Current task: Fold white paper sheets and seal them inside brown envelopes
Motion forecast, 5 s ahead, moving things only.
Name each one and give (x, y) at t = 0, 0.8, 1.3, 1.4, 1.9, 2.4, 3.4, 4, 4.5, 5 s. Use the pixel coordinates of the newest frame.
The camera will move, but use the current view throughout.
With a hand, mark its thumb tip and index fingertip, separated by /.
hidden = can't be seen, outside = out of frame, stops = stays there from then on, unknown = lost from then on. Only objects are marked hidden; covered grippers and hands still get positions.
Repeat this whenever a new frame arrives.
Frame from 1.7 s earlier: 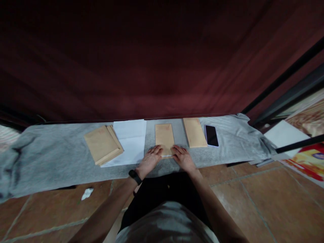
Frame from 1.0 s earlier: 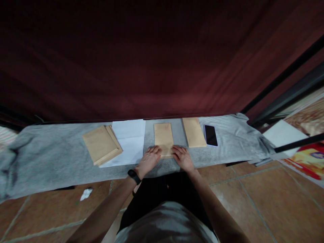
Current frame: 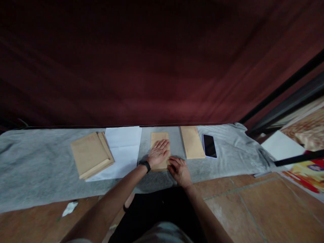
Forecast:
left hand: (168, 151)/(170, 144) (160, 182)/(164, 170) (160, 182)/(164, 170) (159, 182)/(164, 170) (160, 182)/(162, 170) (160, 182)/(164, 171) (155, 173)/(161, 168) (157, 176)/(163, 170) stops
right hand: (169, 167)/(168, 162) (169, 167)/(166, 161) (163, 154)/(160, 146) (163, 151)/(161, 143) (164, 173)/(161, 161) (166, 175)/(162, 167) (166, 168)/(163, 167) (163, 175)/(160, 167) (163, 178)/(161, 168) (164, 177)/(163, 167)

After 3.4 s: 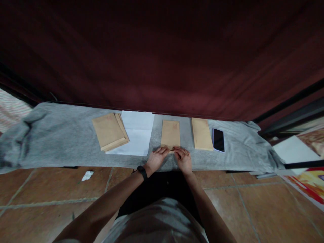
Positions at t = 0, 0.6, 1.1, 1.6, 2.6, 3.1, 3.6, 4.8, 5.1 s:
left hand: (164, 156)/(170, 152) (167, 158)/(172, 154) (166, 160)/(172, 154) (166, 160)/(173, 154) (174, 164)/(176, 152) (168, 166)/(168, 152) (168, 167)/(168, 153) (165, 149)/(166, 145) (171, 147)/(171, 144)
right hand: (176, 153)/(173, 151) (172, 158)/(169, 151) (172, 161)/(170, 152) (173, 160)/(172, 151) (177, 160)/(175, 152) (173, 159)/(173, 151) (174, 160)/(173, 152) (175, 158)/(174, 151) (177, 153)/(175, 147)

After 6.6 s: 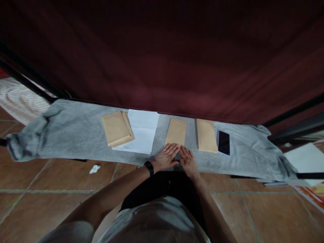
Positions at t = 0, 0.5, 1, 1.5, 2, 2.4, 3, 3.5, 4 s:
right hand: (182, 157)/(179, 149) (176, 142)/(174, 135) (176, 129)/(178, 123) (168, 146)/(165, 141) (172, 130)/(171, 124) (175, 129)/(174, 122) (178, 160)/(178, 150) stops

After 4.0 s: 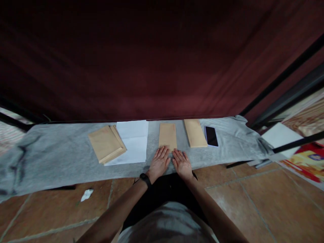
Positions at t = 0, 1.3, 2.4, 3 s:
left hand: (170, 159)/(169, 151) (175, 140)/(176, 134) (171, 166)/(171, 153) (164, 165)/(172, 153)
right hand: (174, 160)/(172, 152) (173, 159)/(171, 151) (173, 158)/(171, 151) (169, 169)/(172, 151)

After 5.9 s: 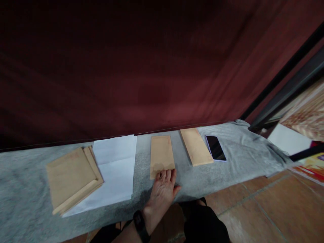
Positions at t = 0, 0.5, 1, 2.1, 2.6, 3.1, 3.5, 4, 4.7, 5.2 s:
left hand: (178, 185)/(175, 171) (176, 184)/(175, 172) (172, 185)/(174, 175) (169, 148)/(171, 142) (162, 164)/(164, 155) (157, 170)/(158, 159) (155, 167)/(156, 158) (157, 168)/(160, 159) (177, 185)/(177, 173) (177, 195)/(176, 177)

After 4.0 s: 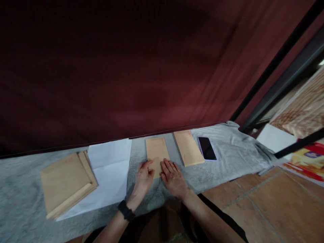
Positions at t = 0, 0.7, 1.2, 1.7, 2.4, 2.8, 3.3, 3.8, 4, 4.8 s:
brown paper envelope: (157, 157) (157, 154) (156, 156) (157, 156) (158, 155) (157, 153) (160, 146) (160, 156) stops
left hand: (151, 170)/(153, 161) (169, 186)/(170, 174) (169, 195)/(168, 178) (165, 199)/(161, 179) (166, 185)/(166, 173) (163, 173)/(166, 168) (158, 161)/(155, 161) (155, 171)/(150, 163) (155, 171)/(151, 163) (166, 189)/(162, 171)
right hand: (162, 174)/(161, 163) (160, 159)/(159, 152) (159, 160)/(159, 151) (167, 186)/(165, 172) (175, 178)/(170, 171) (171, 167)/(169, 167) (165, 164)/(166, 163) unknown

